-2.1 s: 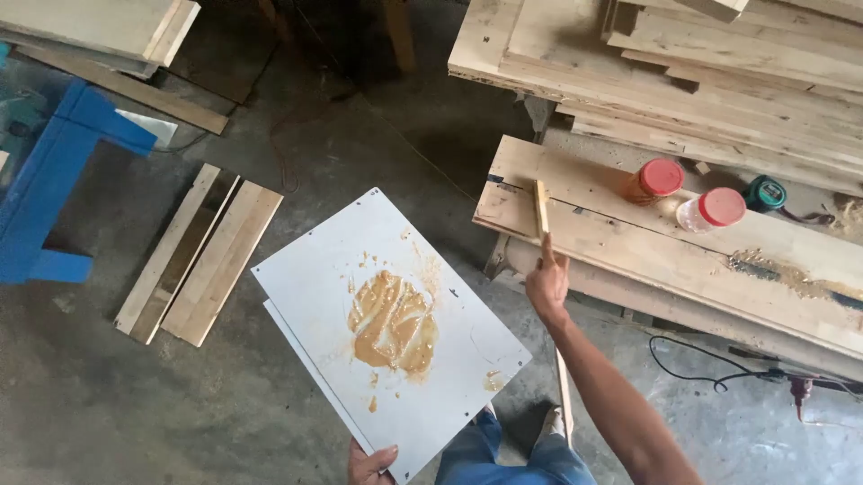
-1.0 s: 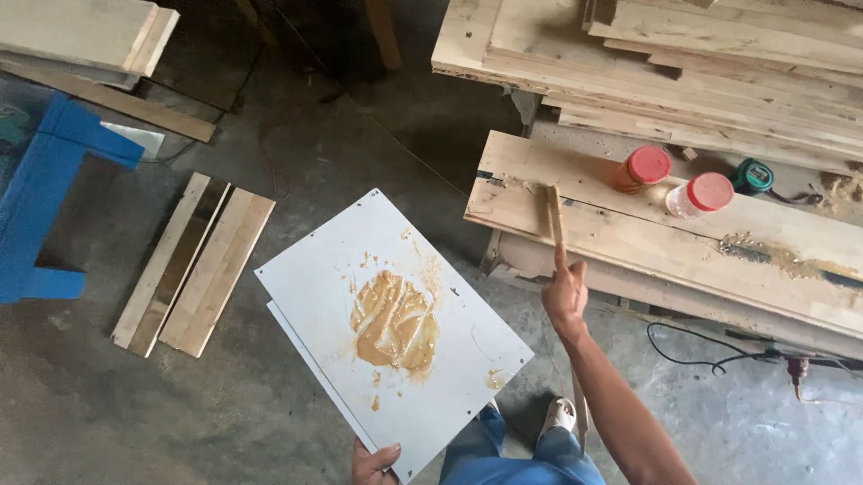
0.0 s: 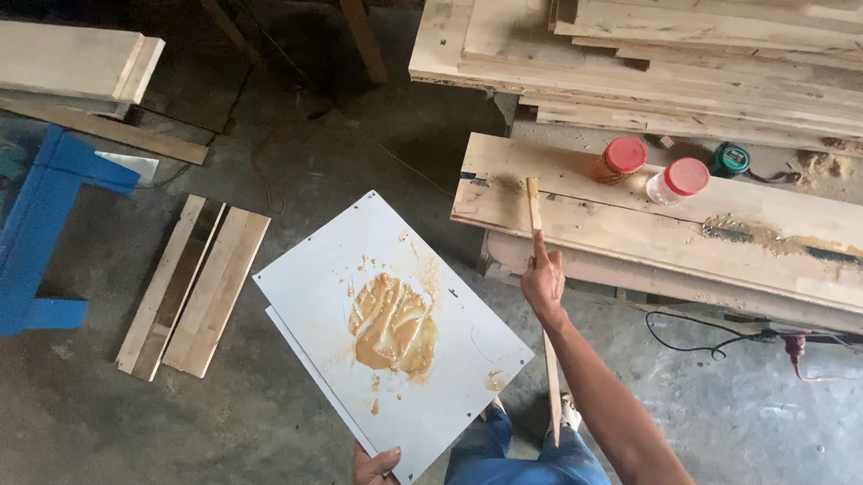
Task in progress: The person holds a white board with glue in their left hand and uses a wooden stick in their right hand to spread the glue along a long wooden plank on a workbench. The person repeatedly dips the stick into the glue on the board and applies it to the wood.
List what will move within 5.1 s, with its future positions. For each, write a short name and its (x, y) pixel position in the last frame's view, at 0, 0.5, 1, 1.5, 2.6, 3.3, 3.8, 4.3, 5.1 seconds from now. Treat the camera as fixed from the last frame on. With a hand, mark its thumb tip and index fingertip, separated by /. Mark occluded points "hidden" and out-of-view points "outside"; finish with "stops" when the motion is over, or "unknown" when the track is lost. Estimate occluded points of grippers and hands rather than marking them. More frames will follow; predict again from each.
white glue board: (392, 337) (387, 337) (372, 352) (381, 345) (381, 340) (399, 334) (455, 364) (513, 339) (571, 366)
long thin wooden stick: (545, 310) (518, 304) (503, 293) (525, 286) (507, 297) (586, 295) (620, 303) (762, 314) (705, 330)
left hand: (394, 445)/(365, 414) (392, 450)/(362, 420) (385, 455)/(371, 442) (388, 453)/(359, 430) (389, 449)/(361, 426) (408, 441)/(373, 405) outside/(443, 438) (559, 450)/(534, 421) (649, 439)/(573, 400)
right hand: (533, 259)/(539, 229) (513, 248)/(522, 222) (487, 240)/(491, 211) (489, 250)/(501, 214) (490, 242)/(495, 216) (575, 281)/(563, 240) (602, 285)/(582, 246) (730, 305)/(676, 269) (649, 330)/(627, 313)

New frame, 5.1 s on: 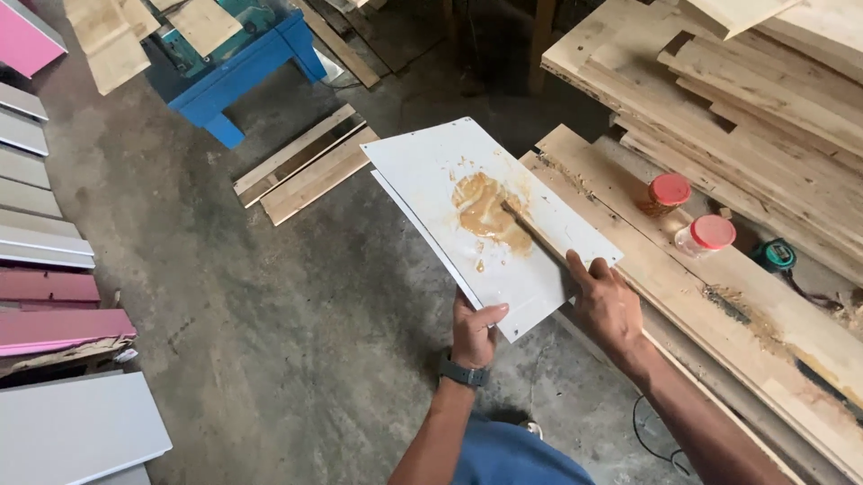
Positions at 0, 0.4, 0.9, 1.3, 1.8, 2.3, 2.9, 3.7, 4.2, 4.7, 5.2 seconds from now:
white glue board: (491, 226) (475, 219) (478, 222) (430, 243) (408, 263) (417, 288) (411, 259) (402, 215) (404, 217) (408, 222) (401, 231)
long thin wooden stick: (618, 303) (595, 325) (604, 317) (676, 312) (680, 298) (657, 308) (612, 311) (562, 310) (548, 298) (552, 301) (533, 283)
left hand: (511, 302)/(481, 257) (507, 292)/(483, 258) (482, 291)/(467, 263) (412, 329)/(401, 292) (403, 345)/(381, 319) (415, 375)/(393, 346) (396, 343)/(378, 310) (365, 280)/(362, 250) (365, 278)/(358, 252) (369, 280)/(364, 255) (363, 292)/(357, 266)
right hand: (575, 280)/(568, 261) (556, 297)/(545, 276) (587, 286)/(580, 276) (642, 259)/(640, 243) (646, 258)/(637, 240) (631, 255)/(629, 237) (600, 274)/(608, 244) (572, 282)/(593, 251) (561, 267)/(576, 240) (580, 261)/(590, 245) (550, 249)/(577, 231)

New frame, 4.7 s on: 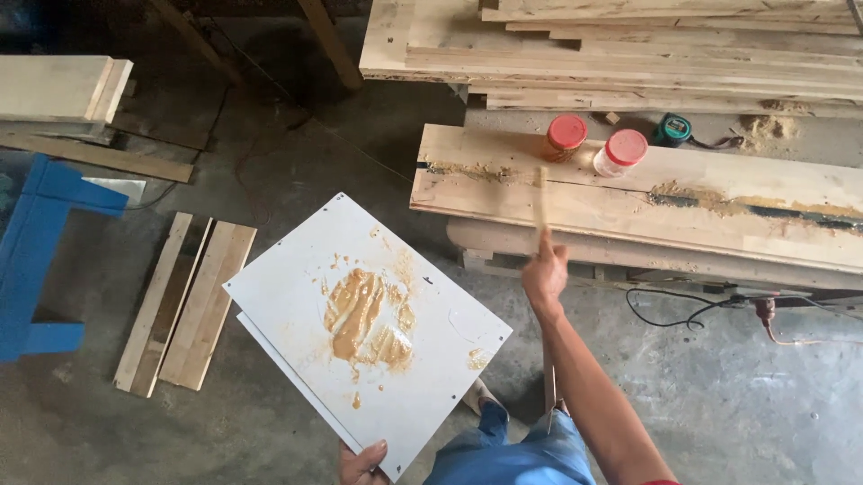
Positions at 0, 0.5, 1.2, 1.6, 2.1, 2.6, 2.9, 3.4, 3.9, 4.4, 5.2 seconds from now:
white glue board: (365, 335) (358, 337) (371, 327) (365, 332) (372, 335) (430, 340) (470, 332) (482, 347) (481, 348) (479, 343) (487, 346)
long thin wooden stick: (547, 299) (516, 291) (540, 294) (569, 280) (571, 258) (684, 279) (771, 253) (779, 249) (761, 279) (735, 284) (666, 297)
left hand: (381, 437)/(348, 405) (374, 436)/(341, 405) (383, 428)/(355, 388) (375, 431)/(341, 400) (401, 439)/(357, 408) (481, 448)/(431, 413) (524, 443)/(463, 412) (542, 457)/(485, 420) (544, 457)/(484, 427) (535, 453)/(475, 421) (536, 454)/(476, 426)
right hand: (545, 246)/(540, 224) (507, 249)/(517, 216) (538, 246)/(548, 222) (555, 248)/(557, 209) (542, 233)/(529, 196) (638, 251)/(631, 226) (705, 225)/(685, 208) (707, 223)/(688, 207) (704, 255)/(684, 234) (714, 252)/(711, 226) (649, 245)/(657, 221)

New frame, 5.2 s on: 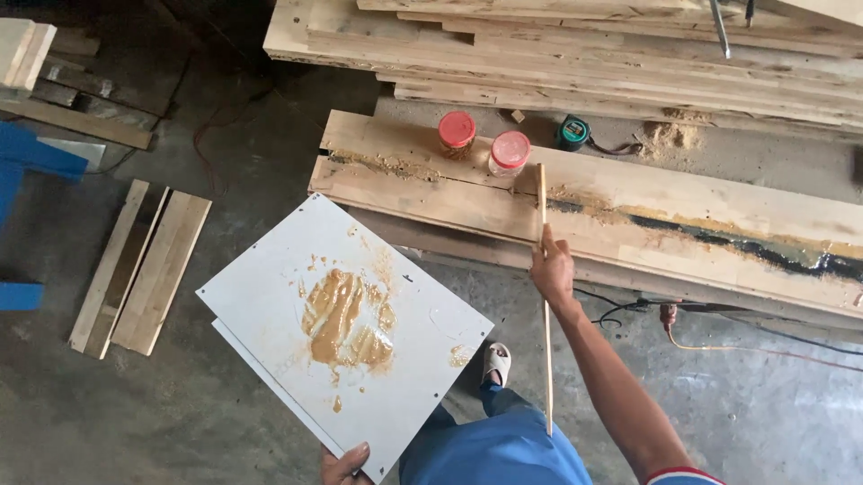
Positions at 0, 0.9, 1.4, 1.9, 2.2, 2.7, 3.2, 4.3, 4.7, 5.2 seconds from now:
white glue board: (344, 337) (345, 310) (351, 320) (359, 332) (362, 333) (367, 336) (370, 332) (386, 285) (371, 285) (374, 285)
long thin wooden stick: (546, 299) (576, 336) (575, 315) (577, 304) (581, 298) (577, 297) (581, 300) (544, 308) (503, 334) (526, 290)
left hand: (362, 441)/(323, 411) (348, 413)/(324, 375) (363, 426)/(334, 386) (375, 440)/(338, 407) (380, 441)/(343, 408) (387, 442)/(354, 408) (389, 438)/(355, 404) (418, 369)/(397, 333) (411, 366)/(386, 334) (405, 370)/(384, 345)
right hand: (536, 247)/(547, 224) (563, 285)/(574, 255) (554, 271)/(558, 240) (541, 264)/(538, 238) (548, 262)/(547, 232) (532, 265)/(520, 239) (534, 256)/(523, 234) (494, 296)/(468, 264) (466, 323)/(440, 301) (517, 292)/(503, 277)

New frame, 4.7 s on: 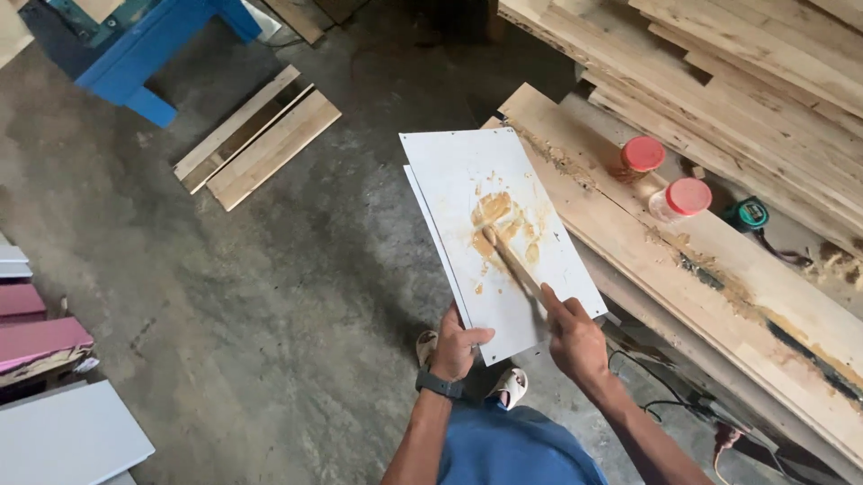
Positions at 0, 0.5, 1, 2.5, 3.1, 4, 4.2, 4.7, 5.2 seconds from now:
white glue board: (496, 242) (495, 244) (475, 262) (449, 277) (433, 290) (441, 278) stops
long thin wooden stick: (591, 350) (634, 324) (701, 323) (704, 350) (619, 311) (646, 330) (646, 342) (622, 325) (636, 347)
left hand: (495, 329)/(485, 291) (486, 330)/(473, 300) (459, 356)/(442, 314) (440, 368)/(419, 331) (427, 379)/(401, 343) (430, 369)/(408, 328) (431, 365)/(413, 327) (426, 364)/(406, 325) (426, 365)/(405, 325)
right hand: (559, 323)/(545, 290) (626, 321)/(615, 301) (656, 266)/(651, 243) (675, 312)/(671, 272) (609, 272)/(619, 240) (629, 297)/(631, 259) (638, 309)/(638, 274) (609, 281)/(610, 247) (633, 303)/(636, 272)

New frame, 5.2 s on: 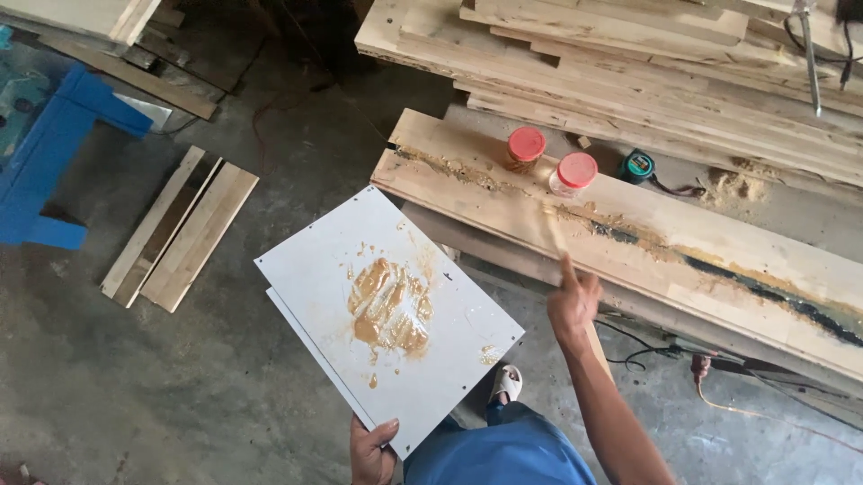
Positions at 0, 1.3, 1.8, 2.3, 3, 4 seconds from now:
white glue board: (388, 321) (412, 338) (449, 323) (422, 357) (491, 335) (470, 417)
long thin wooden stick: (588, 323) (649, 374) (703, 442) outside (644, 478) (693, 267)
left hand: (395, 419)/(366, 383) (422, 449)/(390, 401) (451, 435)/(450, 407) outside/(455, 421) (573, 443)/(539, 400) outside
right hand: (572, 283)/(565, 253) (626, 333)/(628, 292) (629, 376)/(603, 337) (557, 442)/(544, 396) (591, 451)/(565, 405) (640, 241)/(610, 220)

